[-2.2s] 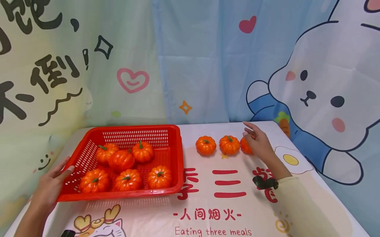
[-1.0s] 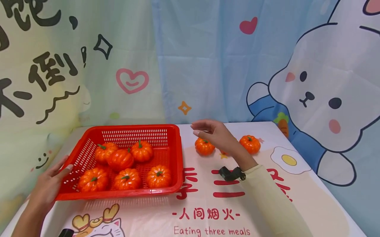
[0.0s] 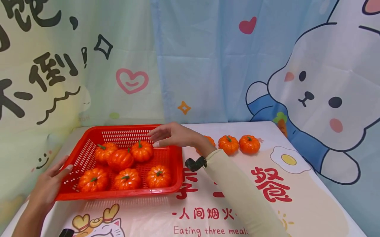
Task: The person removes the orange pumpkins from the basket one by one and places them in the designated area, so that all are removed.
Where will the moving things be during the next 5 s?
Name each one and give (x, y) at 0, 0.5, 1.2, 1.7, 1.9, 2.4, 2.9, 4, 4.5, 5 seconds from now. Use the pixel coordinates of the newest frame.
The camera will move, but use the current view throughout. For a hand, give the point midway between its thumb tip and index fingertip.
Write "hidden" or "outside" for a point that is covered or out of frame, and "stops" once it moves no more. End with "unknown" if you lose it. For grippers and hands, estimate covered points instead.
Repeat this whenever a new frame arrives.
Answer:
small orange pumpkin: (159, 177) (159, 177) (159, 177) (155, 179) (155, 179) (155, 178) (153, 175) (157, 165) (161, 165) (168, 162)
right hand: (158, 140) (154, 163) (153, 166) (155, 170) (154, 171) (156, 172) (154, 167) (163, 155) (168, 155) (176, 151)

